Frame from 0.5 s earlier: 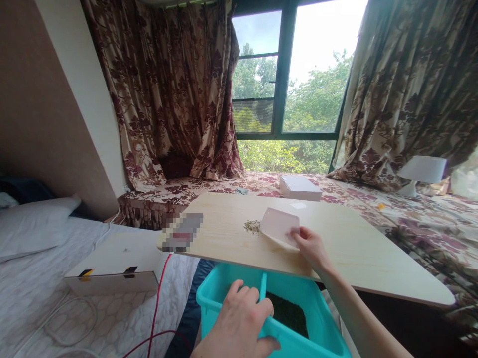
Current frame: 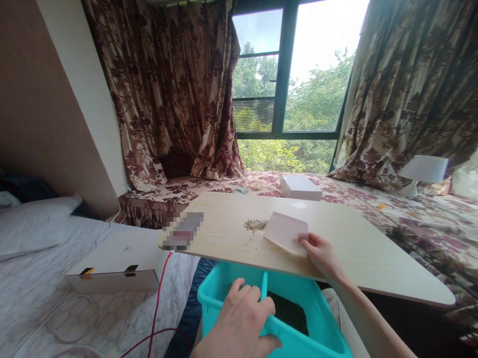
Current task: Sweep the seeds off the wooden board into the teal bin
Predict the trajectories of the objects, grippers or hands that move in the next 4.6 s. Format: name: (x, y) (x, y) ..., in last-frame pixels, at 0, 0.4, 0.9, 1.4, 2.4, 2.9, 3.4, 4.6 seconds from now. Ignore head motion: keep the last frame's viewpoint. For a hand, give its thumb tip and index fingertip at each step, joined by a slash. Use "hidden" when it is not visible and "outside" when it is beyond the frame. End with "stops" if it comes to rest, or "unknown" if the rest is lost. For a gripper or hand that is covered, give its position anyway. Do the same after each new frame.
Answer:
teal two-compartment bin: (269, 313) (269, 314) (243, 301) (227, 295) (215, 302) (212, 305) (245, 305) (270, 307)
translucent white plastic scraper: (286, 233) (287, 236) (278, 236) (267, 231) (249, 234) (249, 228) (290, 231) (268, 236)
left hand: (277, 346)/(269, 320) (276, 345)/(268, 321) (247, 332)/(241, 310) (228, 322)/(228, 305) (217, 320)/(216, 308) (215, 314)/(216, 307) (250, 334)/(245, 316) (278, 343)/(272, 315)
right hand: (299, 236)/(296, 235) (300, 239)/(298, 240) (291, 239)/(289, 240) (279, 232)/(277, 234) (260, 234)/(260, 238) (260, 229)/(261, 233) (301, 235)/(299, 235) (280, 239)/(278, 240)

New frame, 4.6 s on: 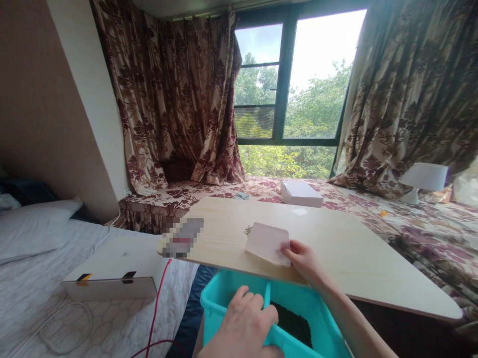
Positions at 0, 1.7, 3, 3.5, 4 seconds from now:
teal two-compartment bin: (270, 318) (239, 308) (235, 324) stops
translucent white plastic scraper: (268, 244) (287, 231) (288, 237) (279, 253) (290, 233)
left hand: (278, 357)/(272, 327) (243, 341)/(238, 326) (238, 341)/(238, 326) (240, 340)/(238, 328) (241, 344)/(241, 328)
right hand: (280, 247)/(278, 248) (300, 234)/(297, 235) (303, 238)/(298, 239) (295, 251)/(292, 251) (303, 238)/(299, 237)

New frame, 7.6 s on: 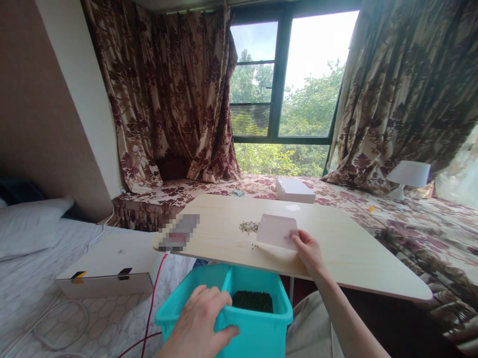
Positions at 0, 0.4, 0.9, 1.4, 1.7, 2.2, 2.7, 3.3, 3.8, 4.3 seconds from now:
teal two-compartment bin: (226, 310) (226, 310) (226, 311) (225, 312) (237, 313) (254, 314) stops
translucent white plastic scraper: (277, 231) (274, 236) (274, 232) (272, 237) (288, 225) (283, 226) (280, 227) stops
left hand: (230, 326)/(229, 314) (229, 326)/(229, 314) (230, 325)/(230, 314) (230, 326)/(230, 312) (242, 331)/(240, 315) (259, 342)/(256, 319) stops

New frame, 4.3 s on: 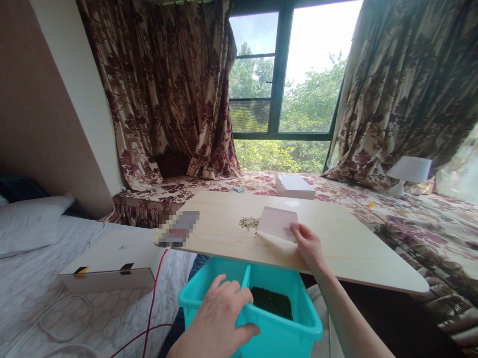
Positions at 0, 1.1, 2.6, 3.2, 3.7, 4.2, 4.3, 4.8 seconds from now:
teal two-compartment bin: (249, 307) (244, 306) (239, 305) (235, 303) (226, 301) (225, 301) (224, 301) (230, 303)
translucent white plastic scraper: (278, 224) (276, 226) (275, 226) (274, 226) (269, 228) (265, 233) (267, 234) (279, 222)
left hand: (255, 331)/(252, 310) (251, 327)/(248, 307) (246, 322)/(244, 305) (242, 317)/(240, 302) (233, 310)/(231, 298) (232, 309)/(229, 297) (232, 309)/(229, 297) (237, 314)/(235, 302)
right hand: (290, 225)/(287, 224) (289, 226)/(287, 224) (288, 227)/(284, 226) (287, 227)/(283, 227) (283, 229)/(279, 227) (279, 232)/(276, 231) (282, 230)/(279, 230) (291, 224)/(288, 221)

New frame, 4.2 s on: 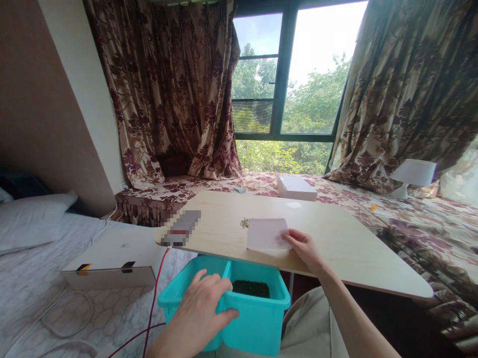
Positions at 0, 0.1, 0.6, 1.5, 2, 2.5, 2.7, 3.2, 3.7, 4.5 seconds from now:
teal two-compartment bin: (227, 301) (227, 302) (233, 303) (233, 304) (233, 303) (234, 302) (234, 303) (234, 300) (234, 303) (247, 306)
translucent white plastic scraper: (267, 234) (270, 235) (282, 223) (278, 223) (282, 227) (280, 228) (280, 228) (279, 228) (275, 232) (283, 223)
left hand: (234, 309)/(232, 298) (234, 309)/(232, 298) (240, 315)/(237, 303) (240, 313)/(238, 303) (240, 313)/(238, 302) (241, 316)/(238, 303) (240, 316)/(238, 302) (239, 317)/(238, 300) (239, 317)/(238, 301) (248, 350)/(238, 329)
right hand: (282, 233)/(279, 233) (285, 232)/(282, 231) (294, 226)/(291, 223) (291, 227)/(288, 223) (296, 228)/(292, 225) (294, 229)/(291, 225) (294, 229)/(291, 226) (292, 229)/(289, 226) (290, 231)/(286, 230) (296, 226)/(294, 223)

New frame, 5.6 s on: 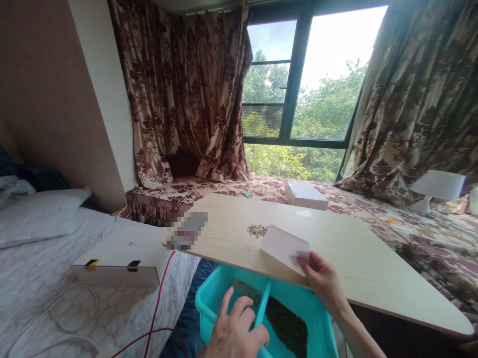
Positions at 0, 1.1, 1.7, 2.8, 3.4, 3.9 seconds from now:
teal two-compartment bin: (266, 314) (265, 321) (256, 310) (224, 313) stops
translucent white plastic scraper: (285, 249) (274, 257) (265, 243) (288, 234) stops
left hand: (260, 329)/(260, 338) outside/(256, 346) (248, 333)/(250, 337) (225, 330)/(226, 322) stops
right hand: (297, 255)/(295, 258) (288, 264)/(283, 260) (276, 249)/(272, 248) (299, 236)/(296, 235) (301, 237)/(299, 236) (302, 238)/(299, 235)

